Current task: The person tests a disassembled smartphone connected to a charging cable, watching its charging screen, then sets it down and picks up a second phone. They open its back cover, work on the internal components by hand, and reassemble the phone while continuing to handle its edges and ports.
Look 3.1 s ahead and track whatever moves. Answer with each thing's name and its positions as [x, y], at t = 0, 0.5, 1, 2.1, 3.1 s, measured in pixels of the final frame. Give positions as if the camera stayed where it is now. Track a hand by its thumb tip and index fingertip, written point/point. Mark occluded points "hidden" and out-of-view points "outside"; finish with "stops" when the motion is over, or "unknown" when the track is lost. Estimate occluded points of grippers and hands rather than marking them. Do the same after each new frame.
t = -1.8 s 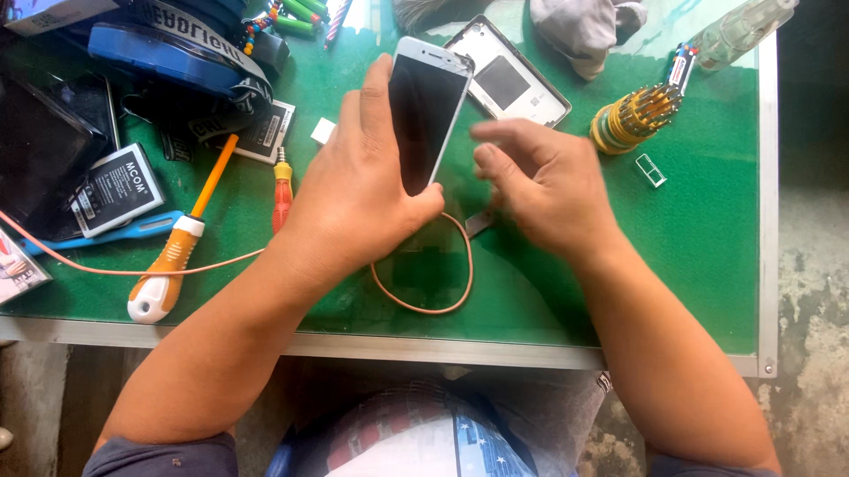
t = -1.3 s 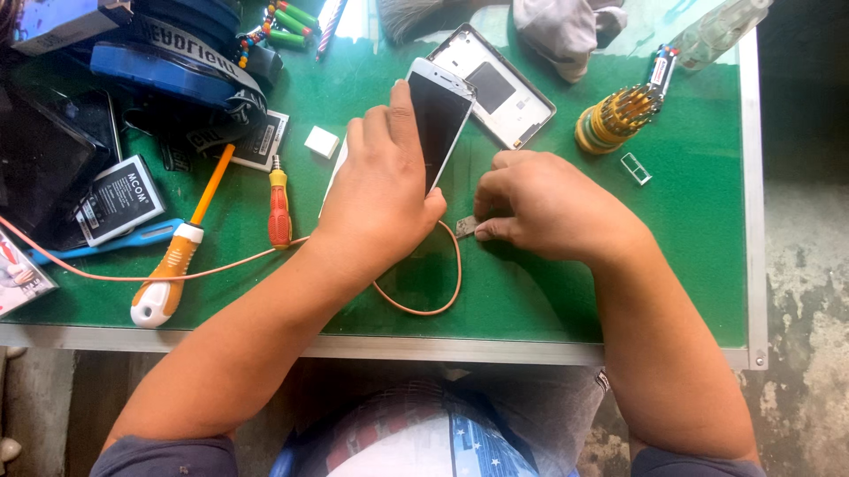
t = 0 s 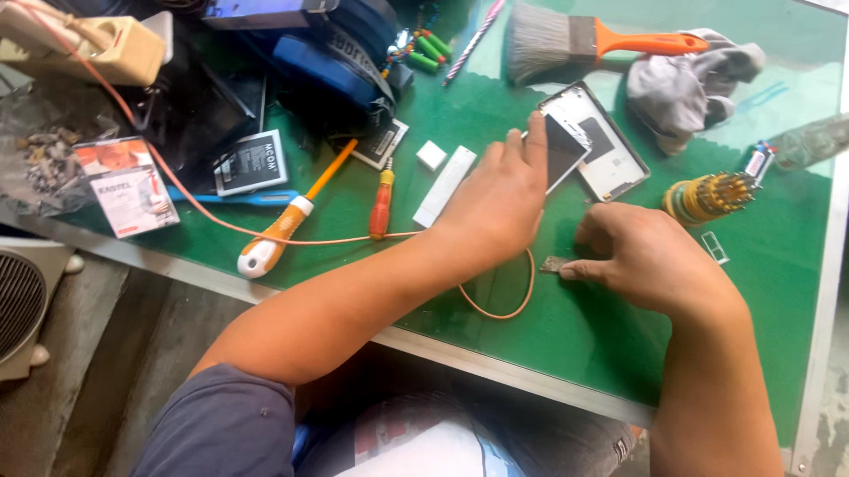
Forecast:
small metal blade: [553, 265] [560, 254] [562, 246] [557, 264] [585, 223]
left hand: [529, 199]/[529, 111] [548, 209]/[534, 106] [552, 210]/[530, 109] [541, 224]/[527, 122] [528, 176]/[503, 169]
right hand: [563, 275]/[589, 247] [565, 262]/[586, 228] [571, 253]/[586, 243] [569, 272]/[580, 261] [590, 221]/[603, 192]

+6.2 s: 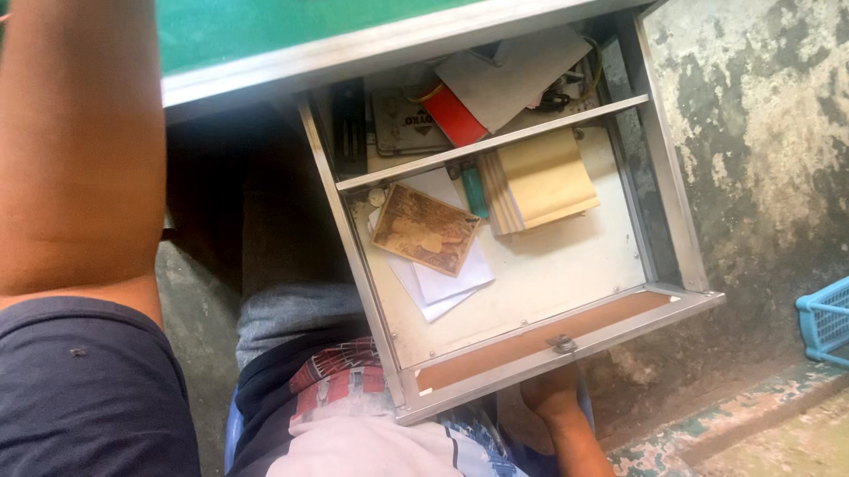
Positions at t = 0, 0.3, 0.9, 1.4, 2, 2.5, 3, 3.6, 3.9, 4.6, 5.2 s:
metal-framed desk drawer: [497, 245] [507, 244] [500, 241] [507, 238] [497, 117] hidden hidden hidden hidden hidden hidden
gold smartphone: hidden hidden hidden [611, 97] outside outside outside outside outside outside outside
right hand: [522, 357]/[521, 352] [525, 360]/[520, 353] [517, 360]/[515, 356] [512, 344]/[508, 330] [459, 157]/[464, 155] [361, 209]/[375, 221] [356, 64]/[350, 78] [464, 142]/[437, 160] outside outside outside

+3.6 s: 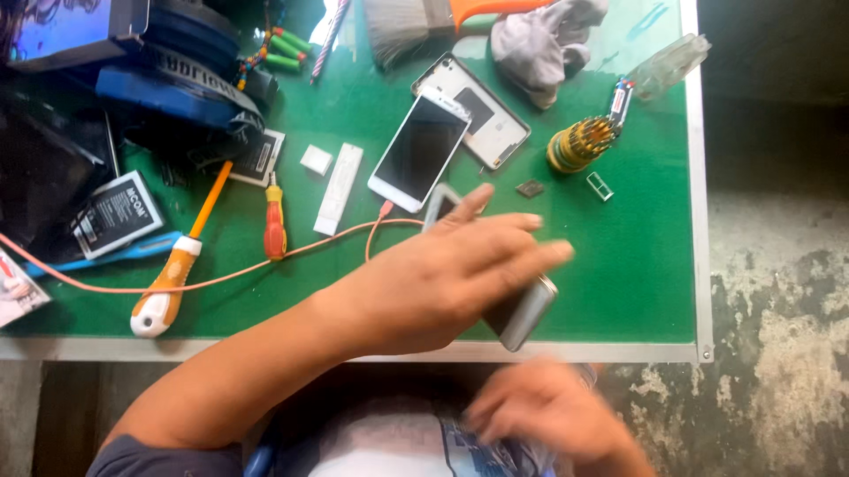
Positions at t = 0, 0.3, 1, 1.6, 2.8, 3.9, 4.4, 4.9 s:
small metal blade: [522, 193] [522, 193] [522, 193] [522, 193] hidden hidden [478, 211] [478, 217]
gold smartphone: [501, 285] [507, 244] [486, 183] [481, 173] [471, 189] [430, 204] [331, 154] [330, 173]
left hand: [488, 299]/[561, 244] [513, 318]/[564, 312] [448, 192]/[434, 119] [485, 219]/[457, 123] [470, 214]/[451, 134] [443, 216]/[441, 152] [342, 162]/[349, 102] [344, 174]/[353, 117]
right hand: [492, 432]/[467, 410] [613, 223]/[498, 221] [528, 190]/[467, 148] [489, 232]/[484, 152] [468, 259]/[475, 161] [460, 270]/[471, 190] [491, 214]/[495, 188] [498, 197]/[488, 184]

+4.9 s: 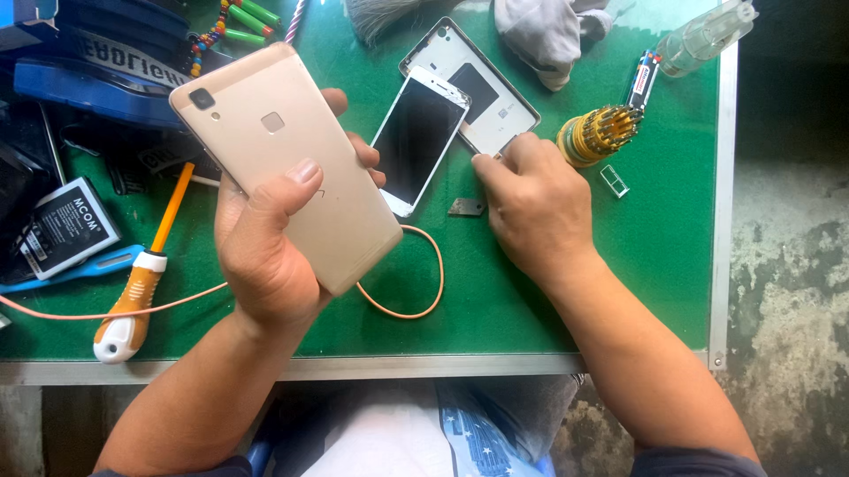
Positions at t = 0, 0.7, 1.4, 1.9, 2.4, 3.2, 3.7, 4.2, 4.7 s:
gold smartphone: [287, 170] [284, 166] [445, 248] [466, 248] [472, 260] stops
thin SIM ejector pin: [478, 158] hidden hidden hidden hidden [541, 216] [530, 218] [520, 214] [518, 212]
left hand: [303, 173]/[311, 95] [298, 170]/[314, 95] [479, 255]/[453, 151] [499, 258]/[497, 166] [482, 233]/[502, 182] [474, 233]/[498, 181] [476, 234]/[498, 183] [477, 231]/[495, 177] [479, 231]/[493, 175]
right hand: [490, 178]/[478, 164] [479, 202]/[474, 194] [525, 211]/[531, 196] [541, 191]/[545, 182] [568, 196]/[580, 178] [525, 229]/[544, 211] [520, 228]/[540, 212] [524, 222]/[544, 209] [527, 225]/[545, 212]

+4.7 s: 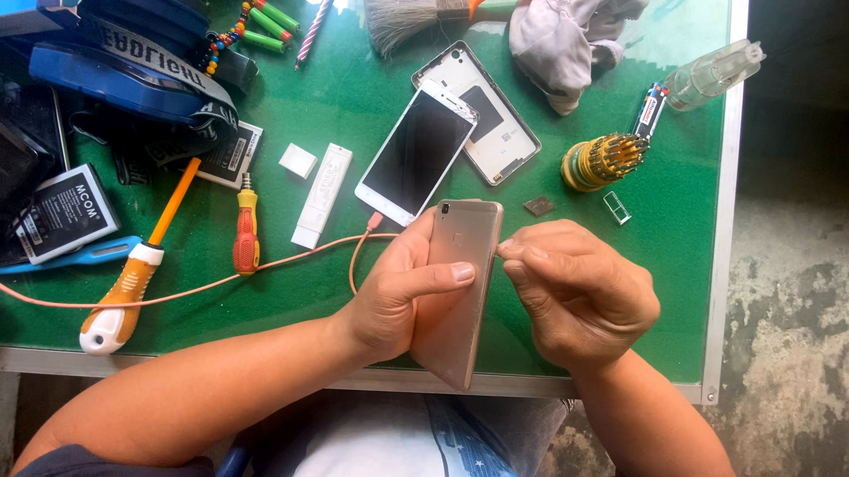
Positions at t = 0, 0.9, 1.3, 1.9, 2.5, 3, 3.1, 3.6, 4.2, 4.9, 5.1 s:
left hand: [465, 268]/[483, 215] [464, 268]/[478, 200] [464, 268]/[479, 203] [469, 269]/[482, 208] [470, 269]/[481, 201] [469, 268]/[480, 199] [469, 267]/[478, 198] [469, 270]/[482, 200] [472, 270]/[480, 202] [471, 273]/[473, 198] [471, 273]/[472, 195]
right hand: [511, 266]/[527, 256] [514, 260]/[540, 247] [513, 262]/[537, 252] [514, 257]/[536, 253] [520, 255]/[544, 254] [520, 259]/[546, 259] [519, 259]/[544, 259] stops

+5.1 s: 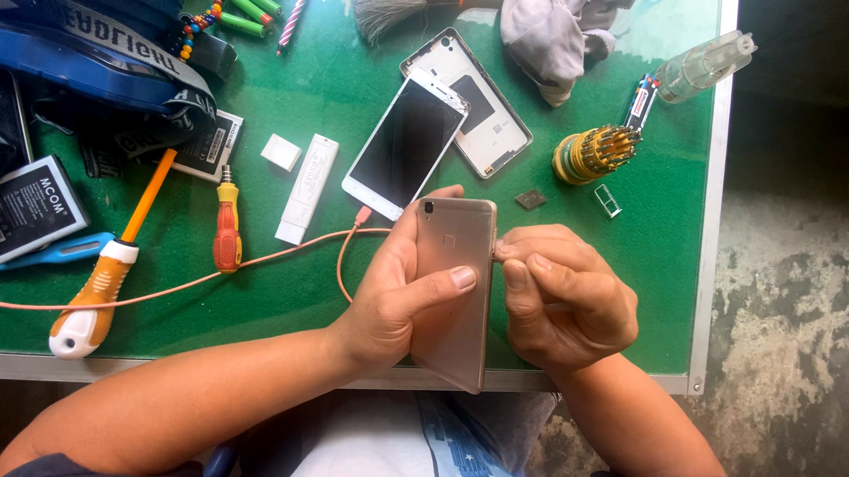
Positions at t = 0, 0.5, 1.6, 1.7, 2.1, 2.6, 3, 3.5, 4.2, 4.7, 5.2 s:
gold smartphone: [452, 294] [442, 270] [444, 294] [446, 293] [439, 289] [438, 288] [447, 295] [446, 288] stops
SIM card tray: hidden hidden [493, 251] [495, 252] [496, 244] [498, 242] [526, 234] [612, 210] [637, 170] [656, 158] [647, 157]
left hand: [463, 274]/[461, 195] [463, 260]/[442, 184] [470, 283]/[489, 242] [469, 281]/[492, 236] [464, 271]/[485, 217] [462, 270]/[482, 211] [471, 285]/[491, 223] [472, 276]/[489, 216] stops
right hand: [513, 260]/[533, 256] [548, 224]/[553, 213] [491, 251]/[500, 260] [494, 243]/[501, 256] [507, 236]/[505, 245] [513, 239]/[513, 245] [547, 231]/[551, 239] [637, 219]/[635, 227] [649, 178]/[647, 182] [678, 162]/[662, 175] [674, 164]/[667, 175]

